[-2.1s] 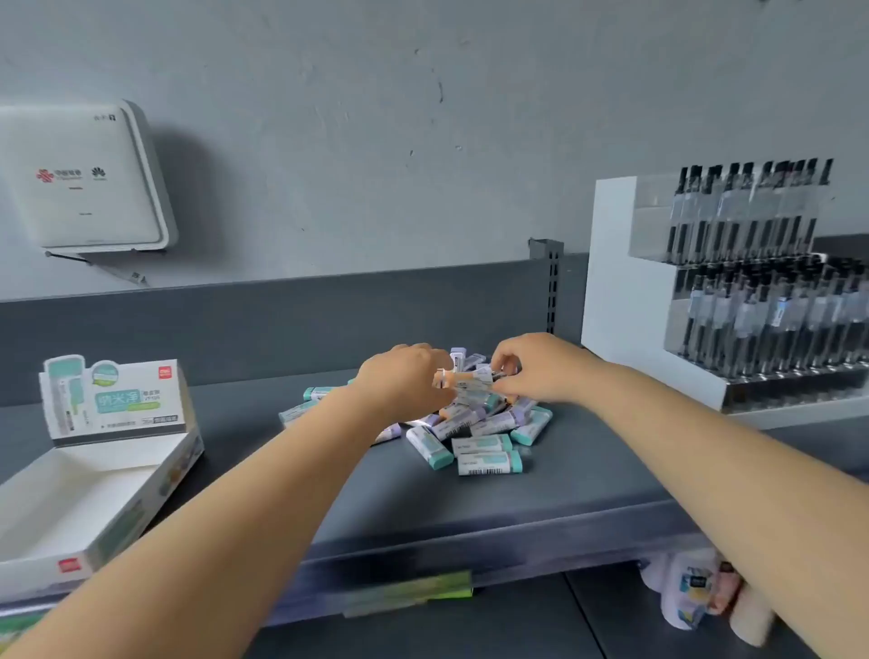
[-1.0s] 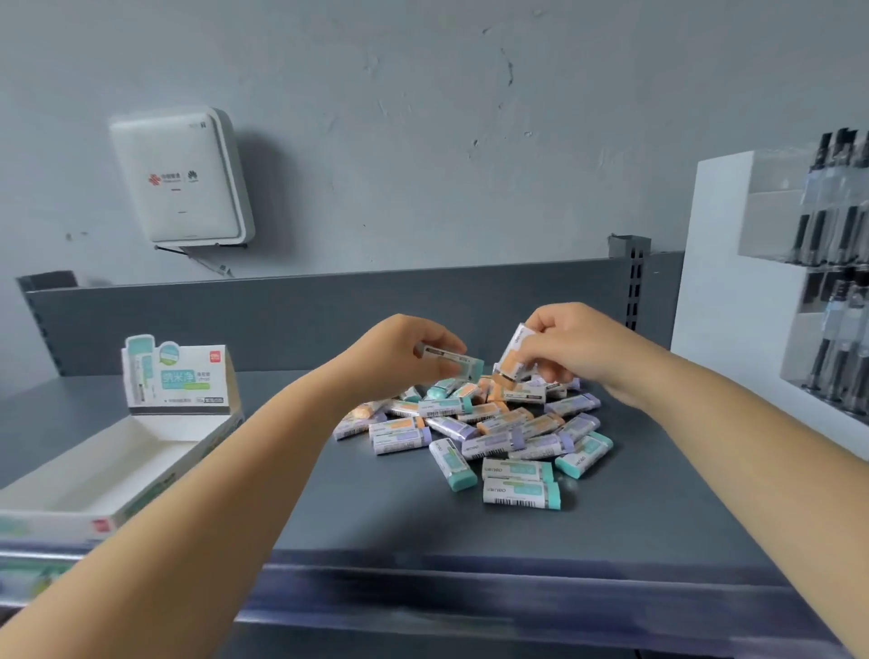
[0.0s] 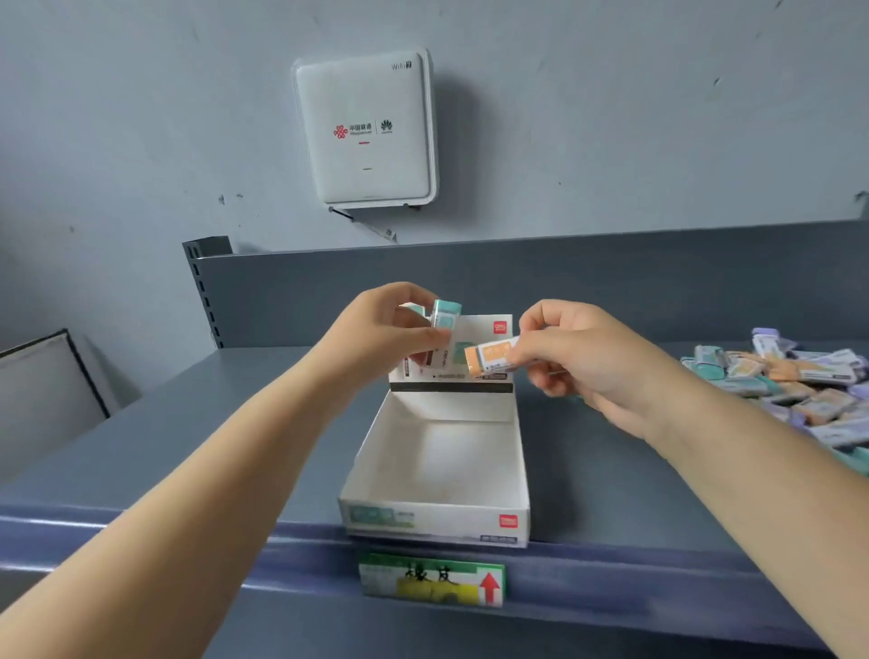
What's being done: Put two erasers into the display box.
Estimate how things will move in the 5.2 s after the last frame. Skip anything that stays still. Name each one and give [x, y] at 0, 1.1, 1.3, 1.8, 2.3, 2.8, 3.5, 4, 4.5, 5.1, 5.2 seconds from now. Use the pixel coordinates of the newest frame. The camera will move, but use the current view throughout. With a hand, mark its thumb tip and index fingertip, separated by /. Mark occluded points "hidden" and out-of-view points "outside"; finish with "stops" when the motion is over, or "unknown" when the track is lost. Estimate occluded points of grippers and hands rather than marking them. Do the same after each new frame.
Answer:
teal eraser in a white sleeve: [441, 333] [422, 397] [432, 416] [424, 415] stops
orange eraser in a white sleeve: [493, 356] [445, 430] [443, 444] [431, 454] [415, 434] stops
left hand: [447, 330]/[448, 312] [417, 376]/[423, 367] [419, 392]/[420, 384] [400, 397]/[395, 393] [398, 399]/[394, 394] [381, 369]/[380, 366] [829, 445]/[786, 426] [856, 412]/[842, 392] outside [849, 357]/[827, 330] [802, 360]/[795, 336]
right hand: [501, 356]/[524, 344] [443, 436]/[451, 423] [440, 448]/[449, 435] [427, 448]/[431, 449] [414, 433]/[417, 430] [425, 389]/[435, 384] outside outside outside outside outside

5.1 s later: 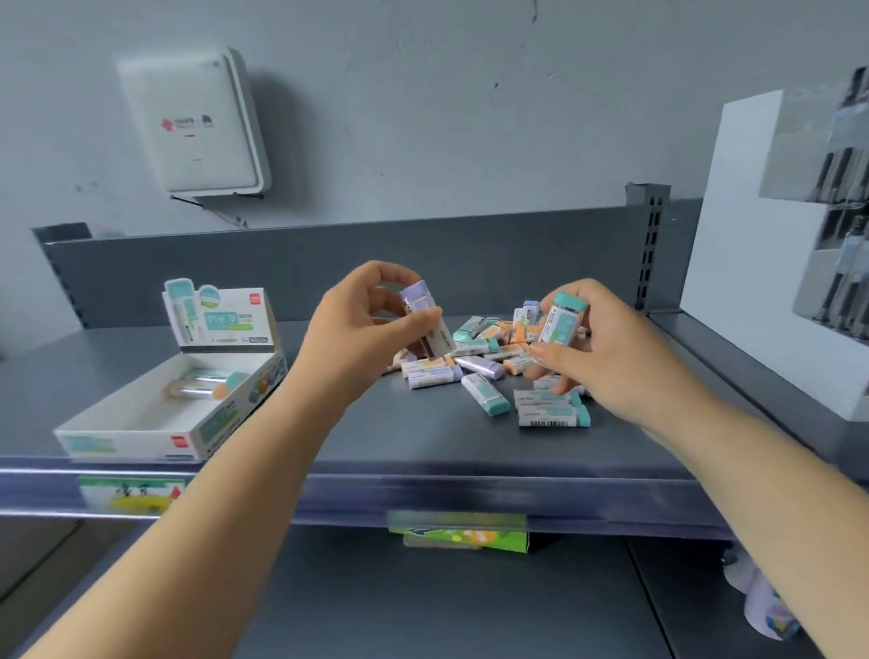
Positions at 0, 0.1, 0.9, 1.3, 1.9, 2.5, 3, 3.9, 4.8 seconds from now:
purple eraser in a white sleeve: [426, 318] [381, 319] [150, 361] [176, 383] [193, 401] [185, 405] [172, 400] stops
teal eraser in a white sleeve: [559, 325] [499, 333] [190, 332] [193, 353] [191, 376] [192, 381] [181, 379] [144, 415] [152, 415]
left hand: [437, 310]/[424, 290] [393, 311]/[382, 293] [159, 351]/[146, 347] [184, 379]/[171, 373] [185, 388]/[191, 387] [177, 388]/[183, 388] [155, 375]/[168, 366] [138, 378]/[155, 368] [326, 368]/[343, 360]
right hand: [525, 345]/[532, 309] [468, 356]/[476, 313] [189, 345]/[196, 331] [194, 360]/[197, 349] [193, 377]/[188, 371] [191, 380]/[188, 374] [178, 381]/[182, 372] [139, 418]/[147, 413] [435, 356]/[439, 349]

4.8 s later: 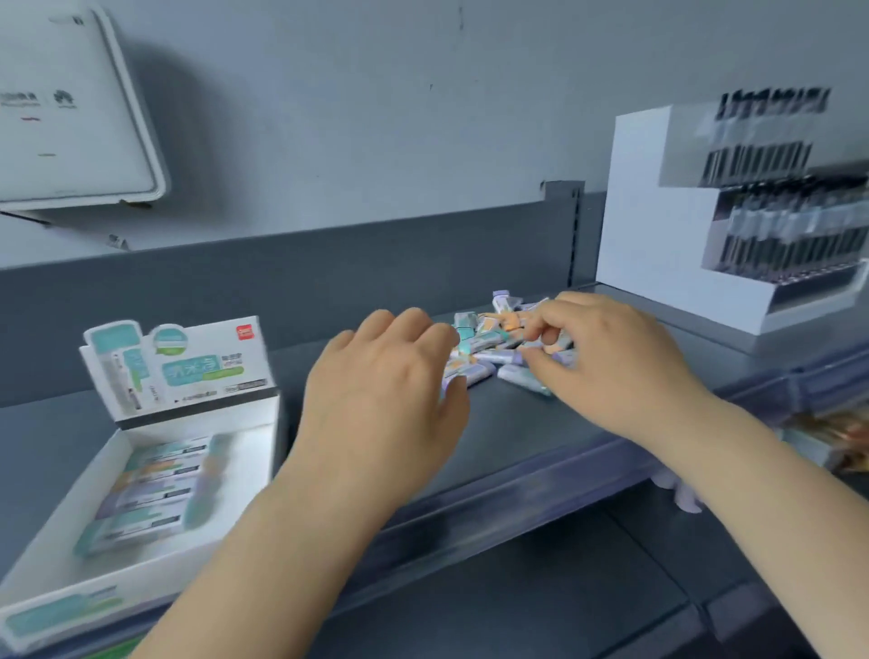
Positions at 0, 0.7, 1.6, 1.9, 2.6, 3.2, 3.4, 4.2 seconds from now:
teal eraser in a white sleeve: hidden [596, 364] [548, 323] [520, 298] [141, 388] [87, 443] [92, 437] [240, 408]
purple eraser in a white sleeve: hidden [600, 350] [576, 354] [594, 297] [264, 390] [186, 412] [200, 404] [276, 361]
left hand: [454, 379]/[440, 370] [600, 360]/[582, 355] [557, 324]/[547, 317] [525, 295]/[528, 289] [157, 378]/[143, 376] [93, 428]/[80, 424] [94, 425]/[75, 419] [224, 403]/[238, 391]
right hand: [525, 345]/[522, 338] [615, 340]/[612, 338] [567, 367]/[545, 350] [565, 308]/[565, 298] [258, 393]/[271, 379] [199, 408]/[192, 399] [212, 404]/[202, 393] [285, 360]/[281, 352]

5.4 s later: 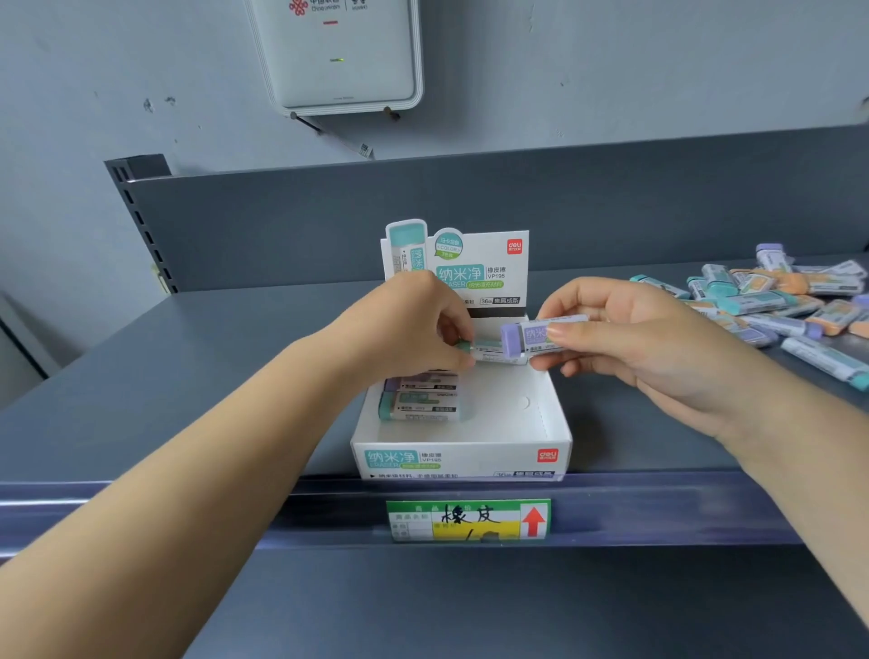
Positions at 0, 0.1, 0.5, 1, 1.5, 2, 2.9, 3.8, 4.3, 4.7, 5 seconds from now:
purple eraser in a white sleeve: [543, 336] [544, 334] [542, 337] [453, 369] [431, 413] [411, 423] [418, 426] stops
left hand: [474, 355]/[475, 340] [473, 350]/[475, 337] [464, 340]/[461, 348] [371, 335]/[382, 337] [375, 345]/[395, 346] [372, 349]/[390, 359] [431, 309]/[450, 287] outside outside outside outside
right hand: [537, 326]/[535, 326] [537, 326]/[535, 326] [535, 329]/[532, 331] [440, 381]/[447, 368] [406, 419]/[421, 414] [409, 428]/[415, 417] [513, 322]/[504, 320] outside outside outside outside

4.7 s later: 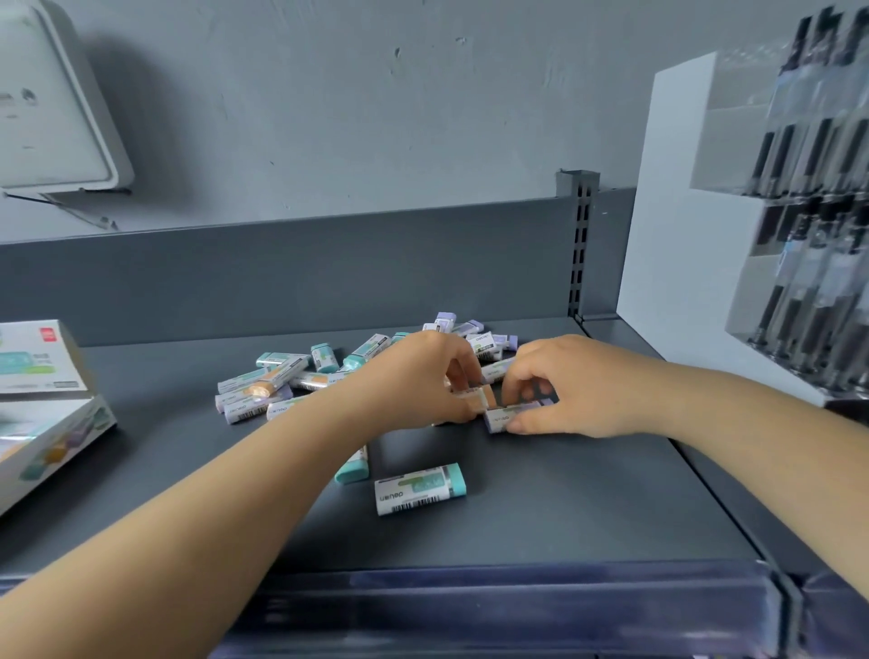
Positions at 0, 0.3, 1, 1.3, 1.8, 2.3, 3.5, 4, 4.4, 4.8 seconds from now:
orange eraser in a white sleeve: [468, 402] [424, 369] [4, 406] outside outside outside outside outside stops
purple eraser in a white sleeve: [517, 414] [506, 384] [154, 393] outside outside outside outside outside stops
left hand: [478, 400]/[484, 379] [446, 360]/[456, 348] outside outside outside outside outside outside [32, 424]/[69, 398] [364, 367]/[385, 347]
right hand: [494, 426]/[499, 411] [481, 406]/[486, 378] [105, 422]/[114, 400] outside outside outside outside outside [150, 396]/[104, 402] [451, 373]/[440, 362]

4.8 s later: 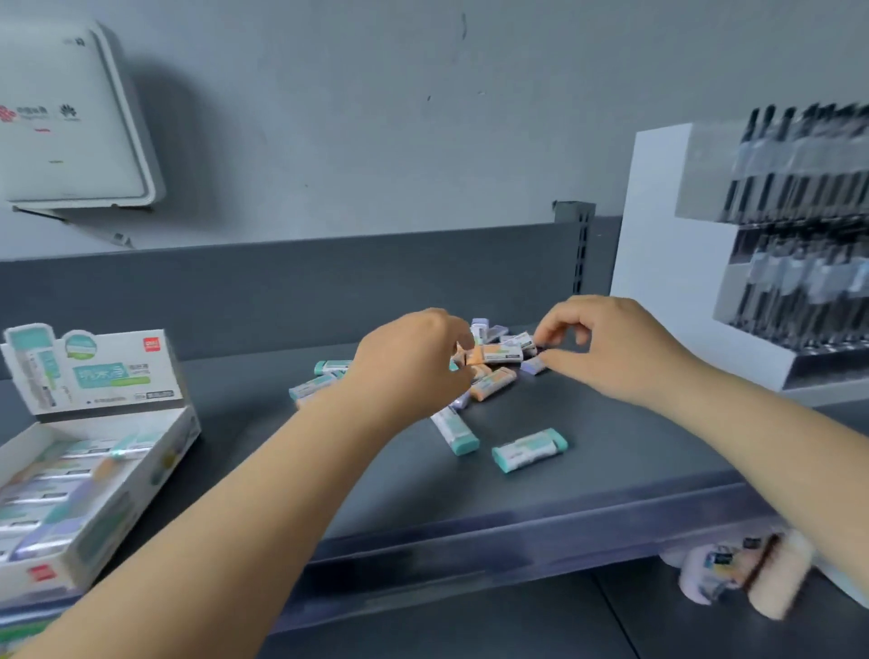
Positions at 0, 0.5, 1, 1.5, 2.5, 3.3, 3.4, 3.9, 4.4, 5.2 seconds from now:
orange eraser in a white sleeve: [493, 383] [509, 374] [514, 382] [510, 347] [40, 438] [111, 458] [112, 457] [117, 448] [137, 461] [79, 455]
purple eraser in a white sleeve: [535, 364] [549, 359] [553, 368] [571, 330] [125, 438] [121, 437] [114, 440] [109, 443] [90, 447] [95, 465]
left hand: [470, 356]/[477, 340] [516, 370]/[501, 372] [521, 390]/[524, 378] [520, 325]/[499, 320] [60, 408]/[55, 415] [118, 442]/[112, 435] [115, 442]/[113, 435] [128, 431]/[128, 433] [138, 437]/[133, 443] [75, 446]/[101, 445]
right hand: [538, 356]/[531, 347] [552, 357]/[531, 346] [545, 372]/[539, 364] [552, 327]/[558, 320] [137, 422]/[101, 415] [136, 428]/[113, 424] [131, 431]/[108, 427] [124, 439]/[107, 431] [92, 448]/[99, 433] [81, 471]/[110, 456]

